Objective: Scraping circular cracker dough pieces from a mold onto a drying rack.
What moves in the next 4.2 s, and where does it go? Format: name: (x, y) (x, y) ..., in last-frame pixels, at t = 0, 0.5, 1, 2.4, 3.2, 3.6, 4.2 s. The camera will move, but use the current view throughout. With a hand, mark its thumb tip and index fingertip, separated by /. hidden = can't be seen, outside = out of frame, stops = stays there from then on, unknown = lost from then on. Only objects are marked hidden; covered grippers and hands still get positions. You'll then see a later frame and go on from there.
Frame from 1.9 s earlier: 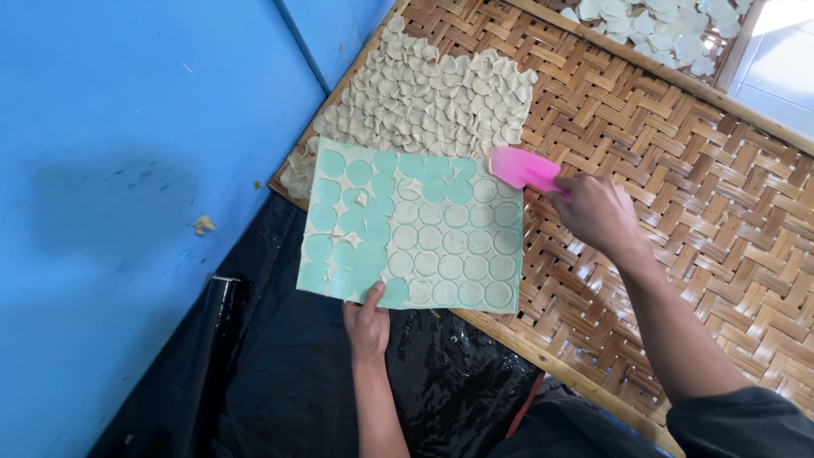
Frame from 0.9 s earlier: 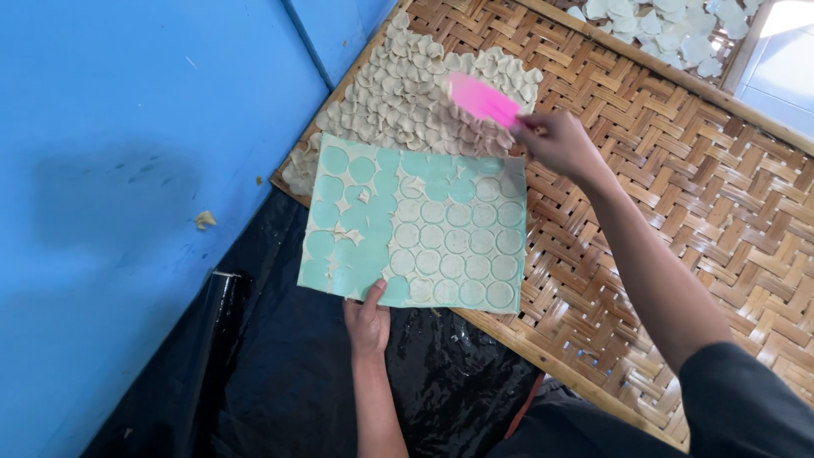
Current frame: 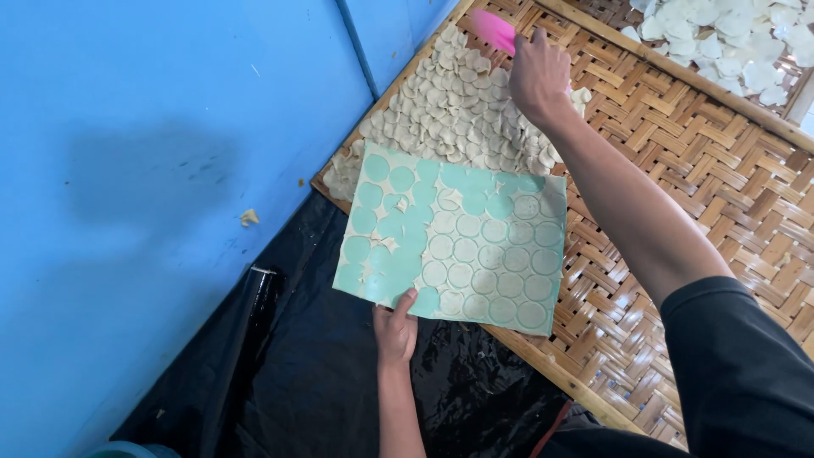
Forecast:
pink plastic spatula: (499, 33) (557, 175) (583, 208) (559, 202) (491, 27) (493, 22) (508, 187)
round dough piece: (527, 206) (527, 206) (527, 206) (513, 191) (460, 14) (460, 22) (460, 22)
right hand: (524, 57)/(524, 41) (581, 205)/(586, 192) (610, 237)/(617, 226) (596, 235)/(593, 221) (505, 51)/(509, 49) (512, 47)/(513, 45) (547, 213)/(545, 196)

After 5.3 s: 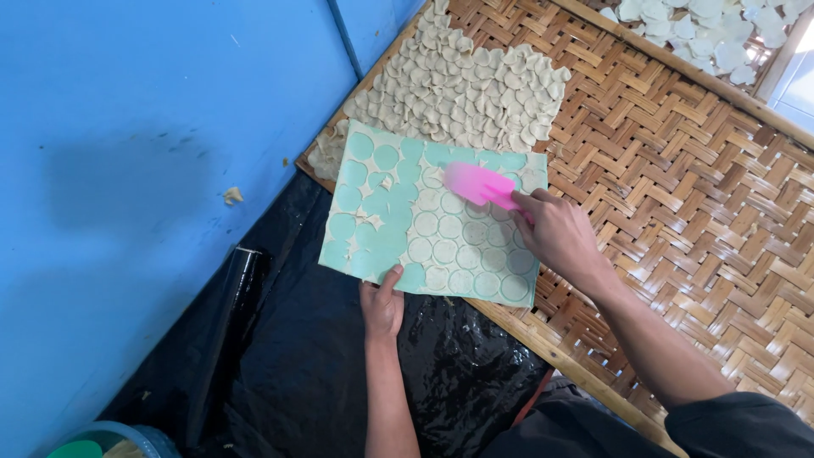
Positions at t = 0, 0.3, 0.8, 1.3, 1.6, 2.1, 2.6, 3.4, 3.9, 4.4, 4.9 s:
pink plastic spatula: (485, 187) (488, 183) (480, 184) (494, 175) (479, 178) (468, 183) (499, 96) (485, 31) (504, 23) (518, 184) (506, 198)
round dough piece: (434, 177) (434, 177) (434, 177) (434, 177) (434, 177) (428, 178) (463, 79) (451, 22) stops
right hand: (514, 212)/(513, 196) (514, 208)/(516, 194) (511, 207)/(509, 191) (520, 200)/(522, 186) (509, 203)/(508, 188) (505, 206)/(503, 194) (524, 130)/(521, 121) (500, 52)/(501, 49) (536, 55)/(530, 32) (548, 209)/(549, 193) (541, 220)/(536, 201)

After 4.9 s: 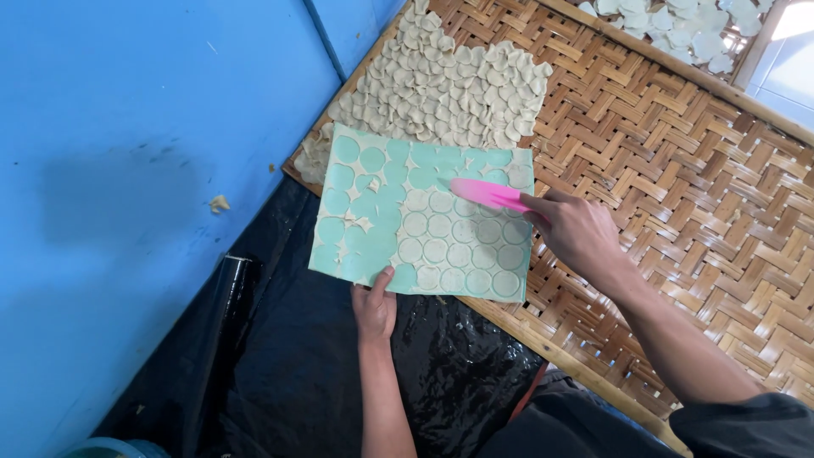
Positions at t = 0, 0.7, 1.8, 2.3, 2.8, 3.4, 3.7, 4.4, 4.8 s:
pink plastic spatula: (491, 196) (511, 183) (501, 205) (494, 102) (476, 33) (484, 18) (487, 116) (501, 195) (498, 187)
round dough piece: (466, 206) (466, 206) (457, 205) (453, 88) (439, 24) (449, 26) stops
right hand: (526, 216)/(521, 197) (543, 209)/(545, 195) (539, 227)/(537, 212) (524, 132)/(522, 125) (493, 56)/(494, 56) (519, 51)/(510, 23) (525, 146)/(519, 131) (533, 222)/(532, 202) (529, 219)/(530, 201)

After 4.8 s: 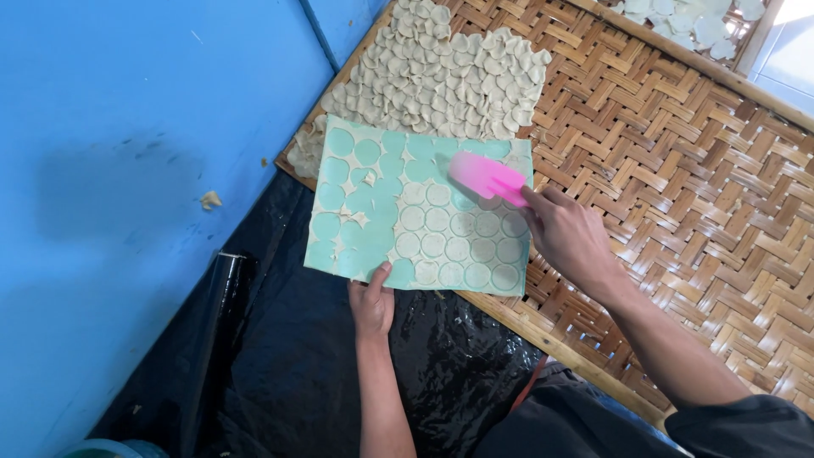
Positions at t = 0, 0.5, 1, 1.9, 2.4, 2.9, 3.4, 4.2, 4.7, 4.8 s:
pink plastic spatula: (491, 178) (472, 179) (486, 190) (491, 120) (482, 30) (488, 25) (450, 164) (461, 169) (441, 181) (443, 177)
round dough piece: (438, 195) (438, 195) (438, 195) (452, 103) (444, 16) (453, 27) (453, 27) (453, 27) hidden hidden
right hand: (521, 210)/(523, 192) (508, 202)/(501, 182) (523, 215)/(520, 202) (523, 153)/(518, 144) (501, 54)/(504, 48) (527, 49)/(511, 29) (492, 184)/(488, 168) (496, 194)/(493, 177) (478, 196)/(470, 183) (482, 193)/(472, 179)

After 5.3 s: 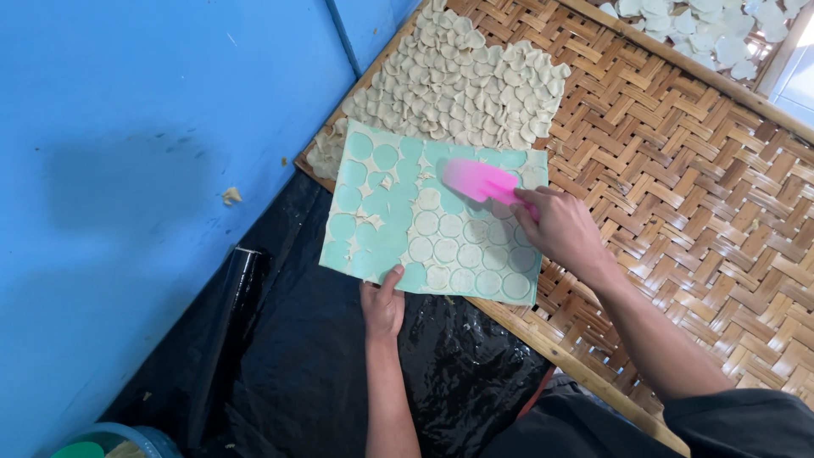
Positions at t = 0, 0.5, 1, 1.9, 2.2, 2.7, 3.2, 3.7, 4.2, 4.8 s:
pink plastic spatula: (483, 182) (474, 196) (469, 196) (487, 166) (503, 64) outside (487, 1) (479, 135) (459, 211) (474, 211)
round dough piece: (429, 198) (429, 198) (428, 198) (448, 151) (470, 45) outside outside hidden hidden hidden
right hand: (515, 204)/(518, 192) (512, 216)/(509, 202) (508, 213)/(506, 200) (521, 196)/(513, 189) (525, 97)/(521, 95) (495, 18)/(498, 20) (507, 18)/(509, 19) (519, 160)/(514, 147) (501, 229)/(492, 213) (514, 231)/(509, 214)

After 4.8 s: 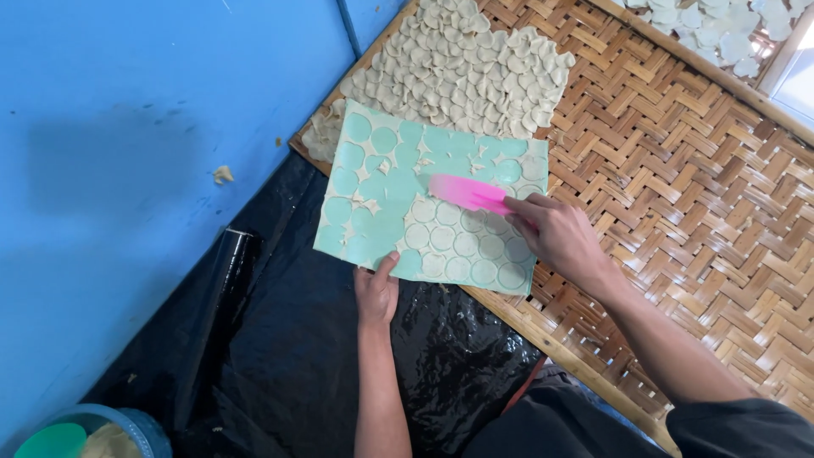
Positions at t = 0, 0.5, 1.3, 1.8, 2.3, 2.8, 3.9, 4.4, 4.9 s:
pink plastic spatula: (471, 195) (475, 172) (451, 184) (473, 173) (469, 198) (465, 203) outside outside (494, 44)
round dough piece: (424, 210) (424, 210) (424, 210) (424, 210) (424, 210) (424, 209) outside outside hidden
right hand: (510, 216)/(506, 198) (506, 200)/(507, 185) (492, 202)/(485, 186) (508, 197)/(510, 185) (505, 216)/(505, 202) (510, 218)/(507, 208) (513, 18)/(515, 20) (511, 15)/(514, 9) (531, 83)/(523, 63)

